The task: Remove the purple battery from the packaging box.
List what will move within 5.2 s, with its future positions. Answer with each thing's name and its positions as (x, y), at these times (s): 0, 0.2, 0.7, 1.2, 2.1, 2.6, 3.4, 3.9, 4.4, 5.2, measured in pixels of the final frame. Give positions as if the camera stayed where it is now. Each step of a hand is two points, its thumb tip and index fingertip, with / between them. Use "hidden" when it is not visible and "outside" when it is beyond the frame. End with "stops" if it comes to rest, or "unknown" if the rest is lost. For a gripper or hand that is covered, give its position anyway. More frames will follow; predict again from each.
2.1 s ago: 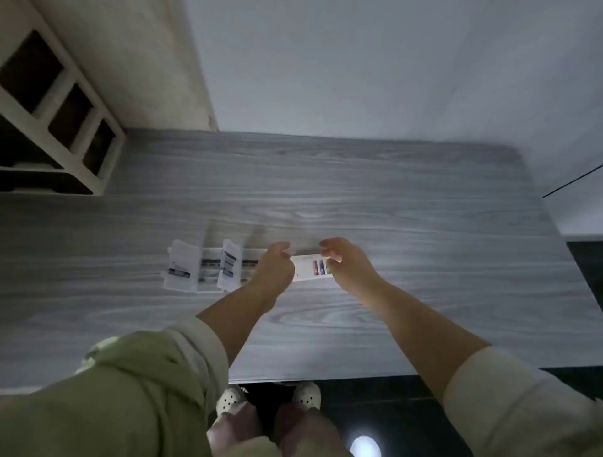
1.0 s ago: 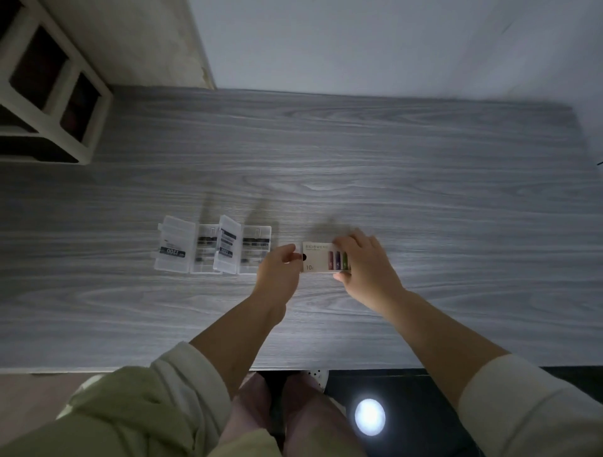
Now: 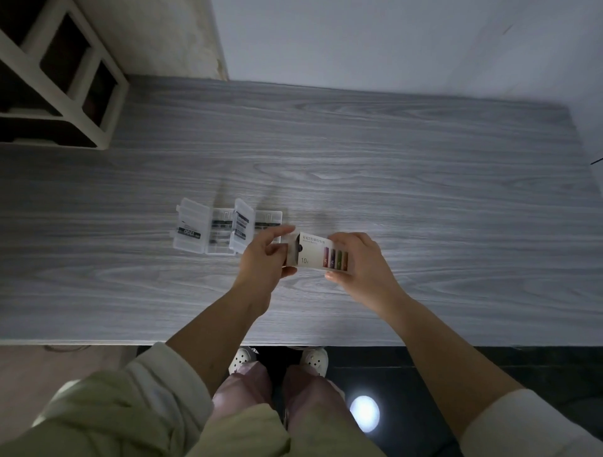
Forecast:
white battery packaging box: (323, 253) (328, 259) (343, 259) (342, 263) (342, 261) (337, 261) (338, 263) (339, 260) (342, 260) (351, 260)
left hand: (286, 247)/(294, 228) (286, 245)/(297, 235) (309, 256)/(316, 252) (314, 266)/(314, 261) (306, 275)/(311, 235) (303, 267)/(311, 252) (295, 260)/(303, 254) (299, 250)/(307, 253) (291, 249)/(308, 252) (314, 259)/(312, 249)
right hand: (327, 271)/(327, 237) (333, 274)/(332, 241) (346, 278)/(346, 242) (346, 282)/(344, 246) (348, 277)/(349, 239) (349, 272)/(344, 238) (351, 274)/(344, 237) (354, 269)/(346, 235) (355, 266)/(347, 232) (360, 272)/(354, 238)

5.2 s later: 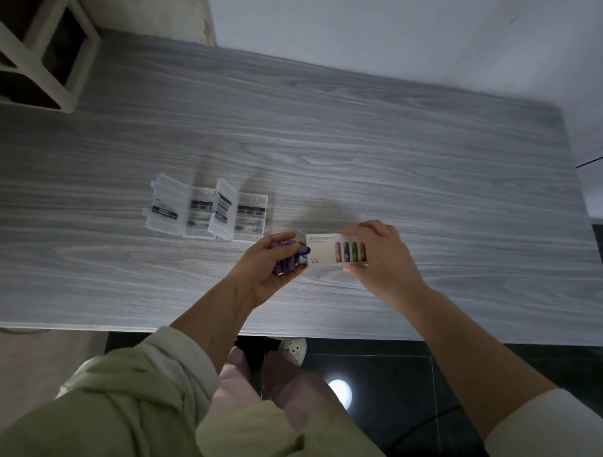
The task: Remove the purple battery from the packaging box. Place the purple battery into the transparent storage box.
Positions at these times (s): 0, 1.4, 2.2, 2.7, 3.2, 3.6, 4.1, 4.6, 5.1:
white battery packaging box: (337, 251) (334, 250) (350, 249) stops
purple battery: (278, 259) (298, 245) (284, 238) (278, 220) (257, 200) stops
purple battery: hidden hidden (276, 252) (257, 244) (198, 207) (203, 214) (197, 212) (226, 222) (246, 226)
purple battery: hidden hidden (265, 256) (242, 245) (180, 203) (185, 210) (175, 207) (206, 219) (202, 216)
purple battery: hidden hidden (255, 254) (235, 245) (171, 201) (178, 208) (167, 207) (196, 217) (185, 223)
left hand: (299, 248)/(298, 237) (293, 259)/(292, 242) (284, 251)/(281, 236) (253, 241)/(260, 232) (193, 196)/(194, 185) (195, 209)/(197, 196) (190, 210)/(190, 196) (222, 220)/(222, 212) (210, 217)/(208, 212)
right hand: (346, 263)/(342, 228) (342, 262)/(343, 234) (283, 234)/(280, 225) (271, 216)/(266, 212) (249, 191)/(247, 194) (247, 192)/(244, 191) (256, 200)/(250, 193) (227, 215)/(219, 218) (241, 222)/(236, 220)

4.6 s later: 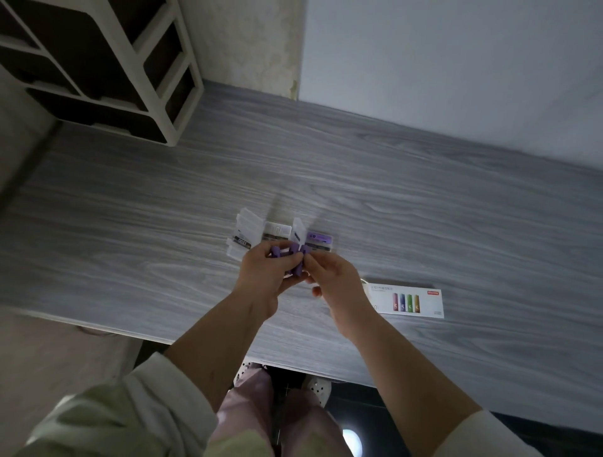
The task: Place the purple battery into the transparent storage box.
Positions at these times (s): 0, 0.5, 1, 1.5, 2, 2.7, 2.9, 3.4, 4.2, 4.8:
purple battery: (298, 259) (314, 265) (314, 242) (314, 244) (311, 242) (319, 244) stops
purple battery: (286, 256) (284, 253) (270, 256) (272, 256) (275, 246) (315, 257) (321, 250) stops
purple battery: (276, 253) (266, 257) hidden hidden hidden hidden hidden (267, 266) (297, 256) (322, 259)
left hand: (300, 258)/(299, 250) (290, 255)/(287, 249) (274, 250)/(274, 248) (274, 252)/(277, 249) (279, 240)/(278, 235) (295, 264)/(298, 258) (273, 256)/(284, 242) (269, 265)/(272, 250) (297, 251)/(297, 242) (286, 262)/(284, 255)
right hand: (306, 255)/(297, 257) (315, 262)/(312, 260) (317, 239)/(317, 241) (317, 240)/(317, 238) (315, 244)/(314, 243) (310, 267)/(308, 264) (321, 255)/(323, 255) (322, 249)/(322, 242) (305, 259)/(300, 259) (325, 264)/(324, 262)

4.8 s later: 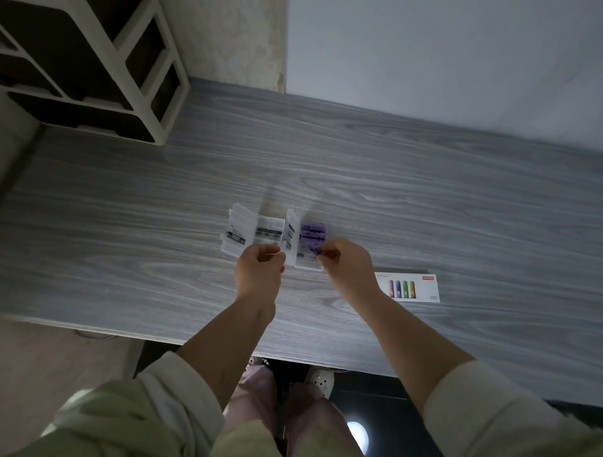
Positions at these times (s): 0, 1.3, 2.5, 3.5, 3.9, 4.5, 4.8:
transparent hinged storage box: (303, 242) (303, 242) (325, 265) (322, 269) (320, 260) (323, 257) (329, 254)
purple battery: (313, 228) (313, 228) (343, 266) (341, 269) (339, 257) (343, 256) (349, 252)
purple battery: (313, 236) (313, 236) (337, 266) (335, 269) (332, 258) (336, 256) (342, 252)
purple battery: (311, 242) (311, 242) (331, 266) (328, 269) (326, 259) (330, 256) (335, 252)
purple battery: (317, 250) (312, 249) (324, 266) (321, 269) (319, 260) (323, 257) (328, 253)
left hand: (280, 254)/(279, 247) (289, 243)/(291, 232) (303, 266)/(301, 246) (296, 281)/(302, 257) (297, 271)/(294, 248) (308, 268)/(298, 239) (312, 262)/(312, 236)
right hand: (320, 254)/(319, 252) (349, 226)/(341, 222) (341, 266)/(342, 267) (340, 264)/(338, 270) (336, 255)/(339, 241) (335, 268)/(347, 239) (343, 264)/(352, 235)

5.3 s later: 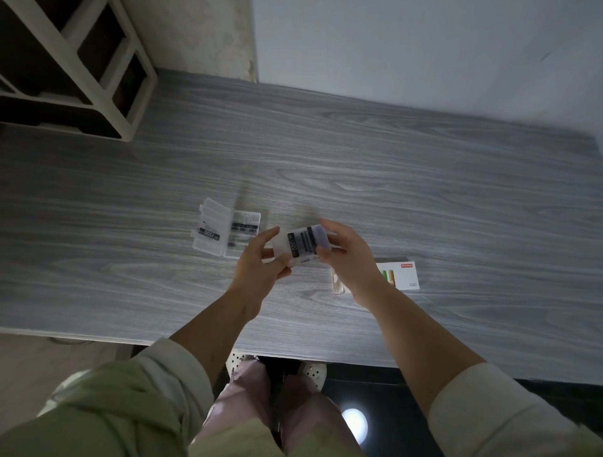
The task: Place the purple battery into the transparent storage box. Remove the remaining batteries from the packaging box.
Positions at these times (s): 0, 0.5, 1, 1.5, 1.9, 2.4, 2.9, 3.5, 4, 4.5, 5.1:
white battery packaging box: (388, 276) (388, 276) (388, 276) (388, 276) (380, 281) (384, 276) (369, 273) (363, 268) (361, 269) (359, 268) (357, 273)
purple battery: (322, 236) (317, 230) (312, 225) stops
left hand: (289, 258)/(280, 228) (303, 255)/(281, 242) (287, 240)/(284, 245) (265, 254)/(274, 257) (324, 275)/(335, 269) (330, 269)/(337, 267) (322, 272)/(331, 270) (319, 269)/(326, 269) (311, 274)/(323, 269) (310, 267)/(319, 264) (308, 262)/(312, 274)
right hand: (316, 247)/(310, 233) (322, 225)/(309, 219) (320, 232)/(309, 211) (365, 250)/(345, 229) (385, 294)/(378, 261) (386, 276)/(368, 248) (379, 269)/(358, 244) (374, 267)/(357, 238) (373, 274)/(360, 241) stops

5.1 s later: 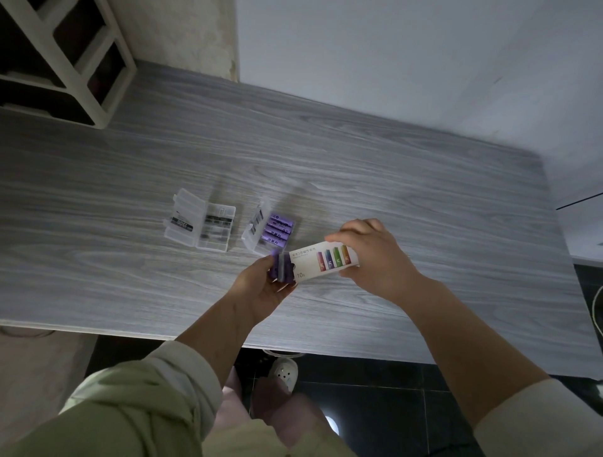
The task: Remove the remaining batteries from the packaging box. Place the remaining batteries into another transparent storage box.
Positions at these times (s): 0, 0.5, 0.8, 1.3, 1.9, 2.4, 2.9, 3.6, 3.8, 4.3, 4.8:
bunch of purple and gray batteries: (282, 267) (277, 267) (275, 266) (271, 268) (262, 268) (255, 268) (262, 266) (217, 230) (188, 226) (130, 197) (132, 209)
gray battery: hidden hidden (287, 276) (285, 273) (277, 275) (269, 276) (277, 277) (234, 247) (209, 231) (208, 191) (214, 206)
left hand: (279, 254)/(283, 265) (277, 255)/(286, 257) (275, 256)/(282, 254) (269, 259)/(282, 259) (260, 259)/(276, 260) (251, 258)/(264, 262) (261, 255)/(274, 260) (226, 238)/(233, 221) (197, 234)/(200, 216) (132, 199)/(138, 189) (138, 210)/(146, 203)
right hand: (338, 266)/(325, 235) (331, 266)/(317, 236) (331, 266)/(320, 235) (336, 268)/(325, 236) (335, 271)/(328, 229) (328, 284)/(328, 252) (320, 276)/(323, 247) (235, 232)/(235, 235) (215, 220)/(215, 221) (213, 189)/(207, 187) (228, 201)/(220, 197)

